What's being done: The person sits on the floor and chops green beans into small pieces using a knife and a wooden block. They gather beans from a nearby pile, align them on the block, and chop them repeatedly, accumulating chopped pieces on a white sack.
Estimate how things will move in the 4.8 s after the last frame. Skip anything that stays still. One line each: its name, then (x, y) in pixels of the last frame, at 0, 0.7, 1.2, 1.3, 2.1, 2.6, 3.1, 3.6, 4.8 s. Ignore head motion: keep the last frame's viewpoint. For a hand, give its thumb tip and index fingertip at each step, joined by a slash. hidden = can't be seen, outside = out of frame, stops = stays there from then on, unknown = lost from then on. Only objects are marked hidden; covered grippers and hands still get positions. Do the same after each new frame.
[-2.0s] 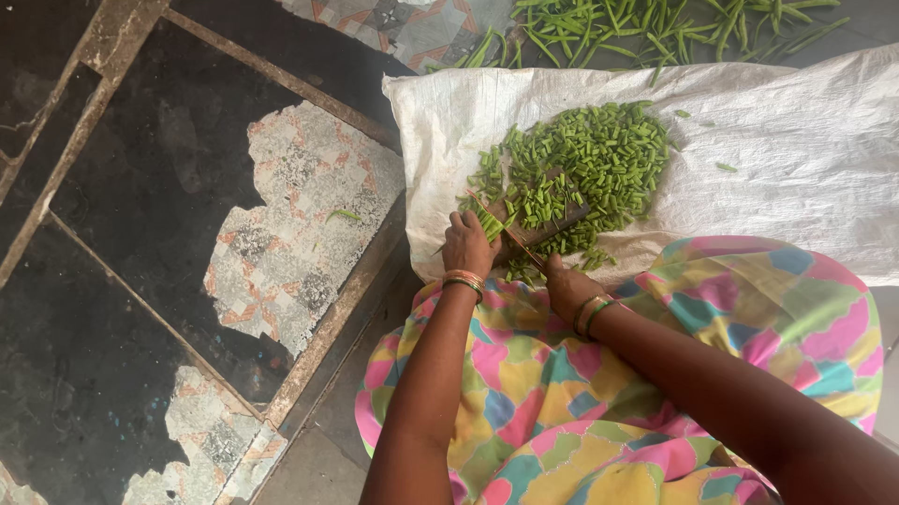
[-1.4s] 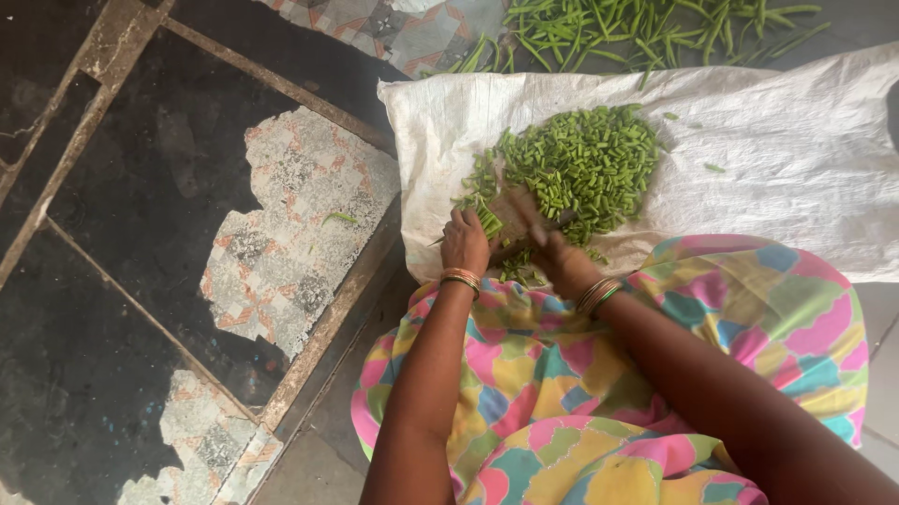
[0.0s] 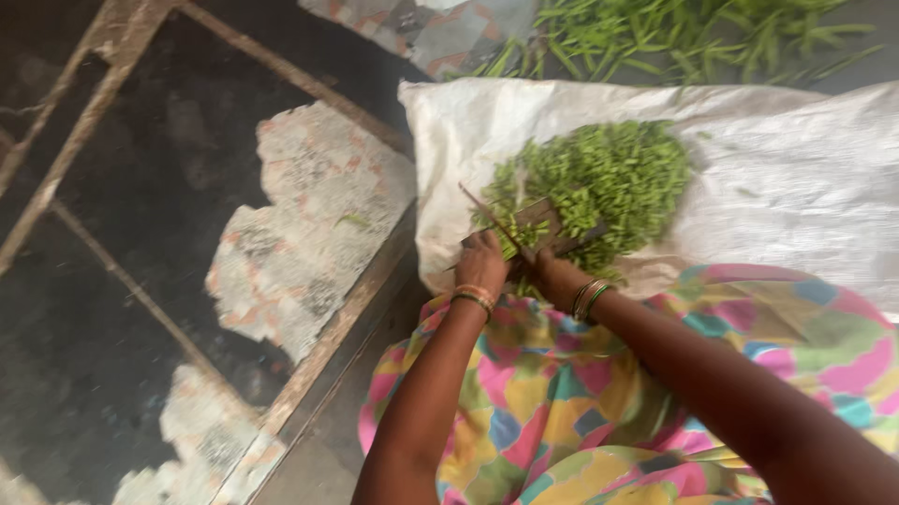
red-bladed knife with wooden handle: (503, 230) (533, 252) (530, 243) (560, 234) (523, 236) (518, 239) (534, 259) (544, 266) (542, 219)
bunch of green beans: (494, 238) (505, 233) (502, 237) (503, 238) (503, 231) (503, 233) (505, 238) (510, 238) (516, 236)
left hand: (497, 251)/(484, 237) (515, 251)/(488, 234) (514, 251)/(486, 233) (515, 250)/(487, 231) (501, 247)/(492, 237) (499, 250)/(484, 236) (498, 258)/(486, 241) (504, 249)/(491, 237) (514, 244)/(503, 234)
right hand: (531, 276)/(544, 266) (560, 324)/(568, 287) (569, 277)/(572, 255) (580, 268)/(593, 259) (547, 284)/(562, 275) (554, 286)/(566, 277) (571, 302)/(582, 294) (571, 302)/(583, 291) (569, 275)/(580, 257)

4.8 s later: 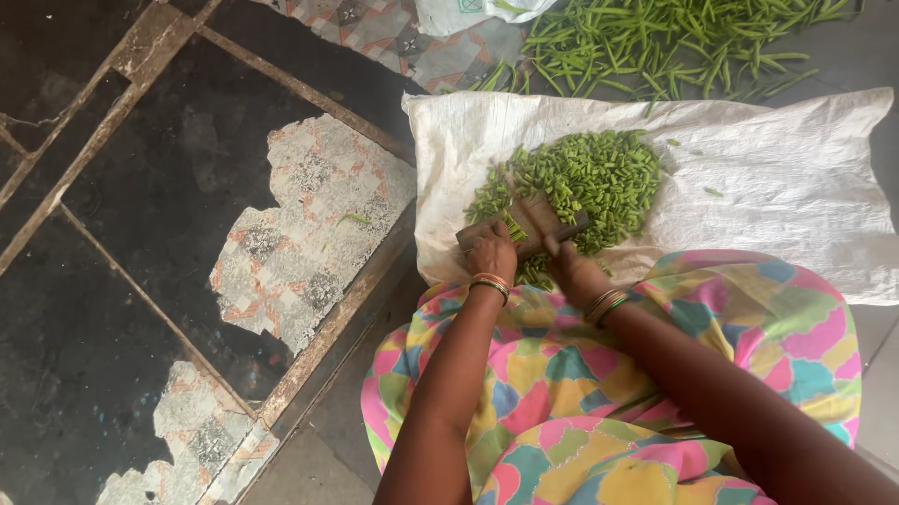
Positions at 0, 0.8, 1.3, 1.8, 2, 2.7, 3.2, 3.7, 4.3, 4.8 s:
red-bladed knife with wooden handle: (531, 215) (527, 240) (508, 226) (512, 231) (552, 219) (532, 236) (537, 220) (523, 241) (517, 239) (522, 245)
right hand: (556, 265)/(565, 250) (551, 280)/(564, 271) (543, 257)/(549, 256) (544, 268)/(553, 261) (571, 258)/(581, 250) (555, 272)/(566, 263) (555, 268)/(564, 254) (538, 278)/(551, 270) stops

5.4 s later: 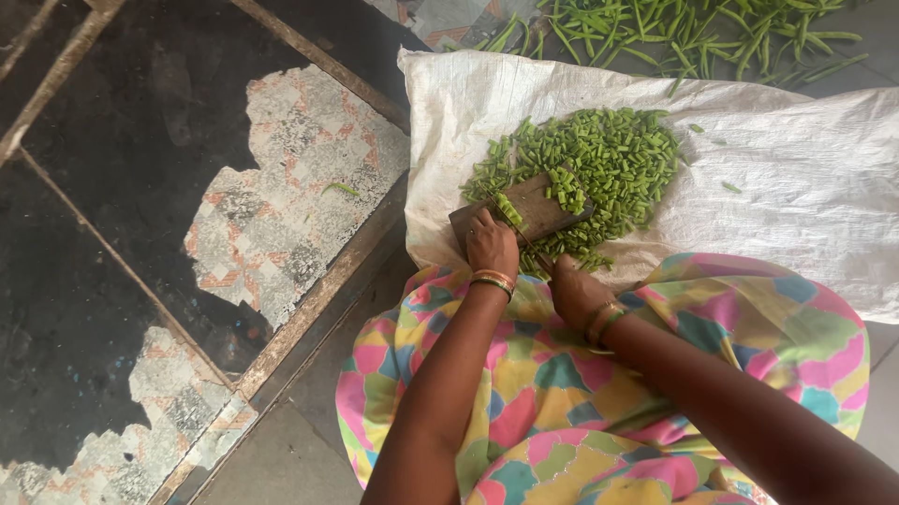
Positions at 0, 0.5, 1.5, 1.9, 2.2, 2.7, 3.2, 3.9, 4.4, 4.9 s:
red-bladed knife with wooden handle: (528, 254) (522, 242) (524, 235) (527, 252) (509, 213) (522, 217) (522, 235) (541, 206) (517, 231) (558, 180)
left hand: (498, 232)/(490, 230) (495, 229)/(489, 225) (502, 223)/(499, 220) (495, 222)/(497, 228) (506, 221)/(498, 213) (507, 230)/(495, 202) (499, 231)/(495, 220) (502, 217)/(490, 201) (497, 224)/(492, 218) (492, 208)/(485, 206)
right hand: (555, 283)/(566, 275) (548, 270)/(552, 263) (542, 269)/(555, 265) (554, 279)/(561, 264) (533, 256)/(541, 250) (541, 265)/(557, 258) (541, 279)/(555, 270) (553, 256)/(570, 253) (538, 273)/(552, 264) (554, 233)/(567, 238)

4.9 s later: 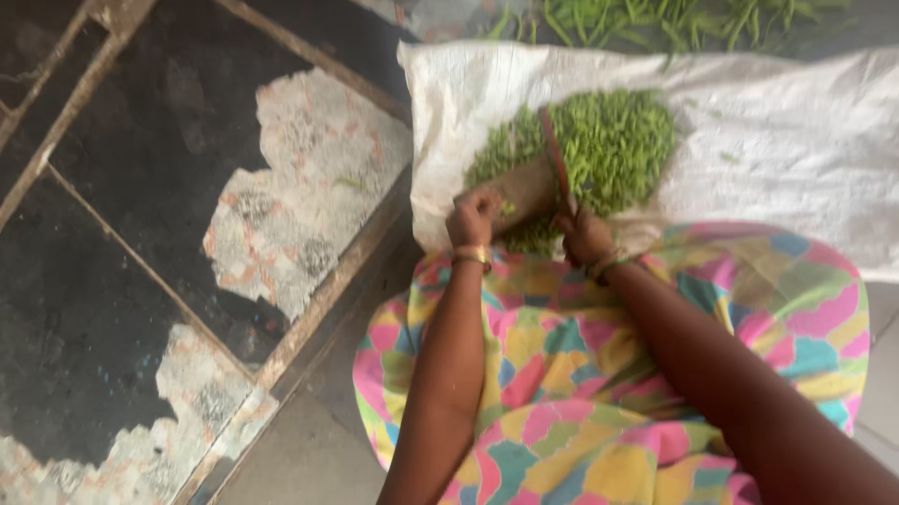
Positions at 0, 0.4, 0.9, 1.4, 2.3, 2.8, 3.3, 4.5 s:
red-bladed knife with wooden handle: (559, 171) (508, 208) (502, 211) (589, 152) (638, 155) (670, 136) (675, 129) (650, 137)
left hand: (496, 201)/(490, 200) (492, 217)/(488, 216) (504, 223)/(496, 227) (437, 210)/(425, 203) (569, 335)/(553, 313) (565, 326)/(551, 313) (517, 304)/(514, 290) (522, 239)/(519, 226)
right hand: (558, 222)/(571, 227) (537, 253)/(553, 245) (535, 257)/(543, 249) (586, 205)/(603, 211) (617, 215)/(629, 223) (631, 187)/(630, 197) (639, 179)/(633, 188) (620, 178)/(617, 193)

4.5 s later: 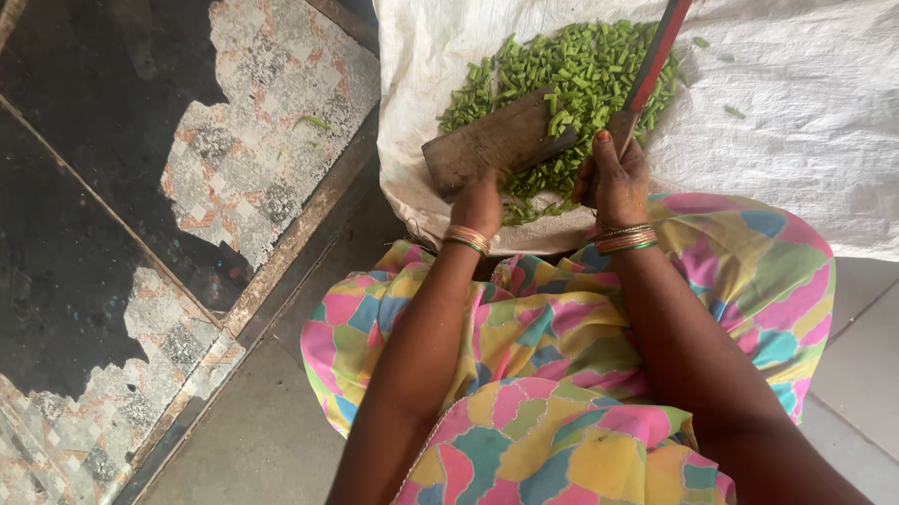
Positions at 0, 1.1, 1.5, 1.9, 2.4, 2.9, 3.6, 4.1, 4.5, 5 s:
red-bladed knife with wooden handle: (646, 79) (645, 86) (643, 88) (647, 89) (649, 87) (652, 74) (570, 106) (560, 113) (544, 127) (600, 83)
handful of green bean pieces: hidden hidden (514, 182) (498, 174) (504, 203) (508, 204) (500, 177) (323, 174) (523, 171) (479, 141)
left hand: (498, 189)/(496, 174) (496, 209)/(494, 198) (520, 193)/(511, 188) (509, 186)/(507, 188) (500, 216)/(502, 206) (506, 215)/(504, 211) (529, 177)/(520, 188) (352, 161)/(359, 161) (529, 178)/(528, 184) (505, 144)/(511, 156)
right hand: (605, 130)/(601, 145) (605, 134)/(600, 145) (606, 138)/(603, 152) (608, 136)/(604, 149) (608, 136)/(604, 149) (604, 138)/(602, 151) (533, 195)/(539, 183) (526, 204)/(540, 195) (527, 212)/(538, 207) (547, 164)/(558, 159)

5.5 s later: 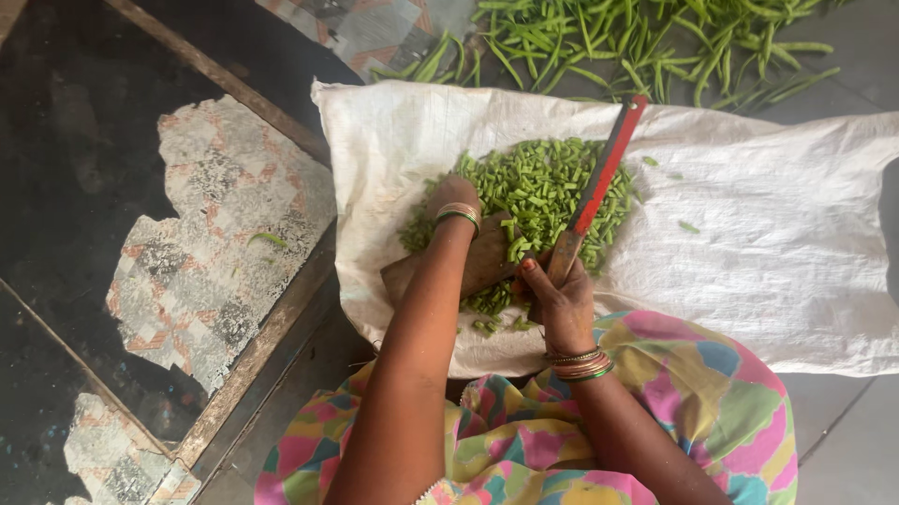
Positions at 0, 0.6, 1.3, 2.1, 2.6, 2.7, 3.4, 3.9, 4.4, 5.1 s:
red-bladed knife with wooden handle: (597, 188) (585, 197) (579, 200) (575, 197) (578, 197) (576, 196) (580, 203) (564, 227) (499, 250) (499, 245)
handful of green bean pieces: (450, 213) (448, 187) (444, 191) (444, 181) (501, 147) (502, 148) (402, 220) (466, 271) (466, 256) (464, 244)
left hand: (457, 178)/(462, 199) (454, 202)/(446, 217) (442, 209)/(438, 212) (453, 200)/(433, 200) (508, 157)/(498, 152) (507, 162)/(497, 153) (423, 224)/(404, 222) (475, 287)/(450, 255) (466, 270)/(455, 240) (464, 253)/(470, 248)
right hand: (530, 261)/(536, 262) (528, 268)/(532, 266) (527, 271)/(530, 266) (526, 268)/(531, 269) (526, 265)/(529, 265) (525, 264)/(530, 265) (526, 272)/(532, 271) (521, 287)/(528, 288) (505, 307)/(520, 309) (503, 306)/(518, 311)

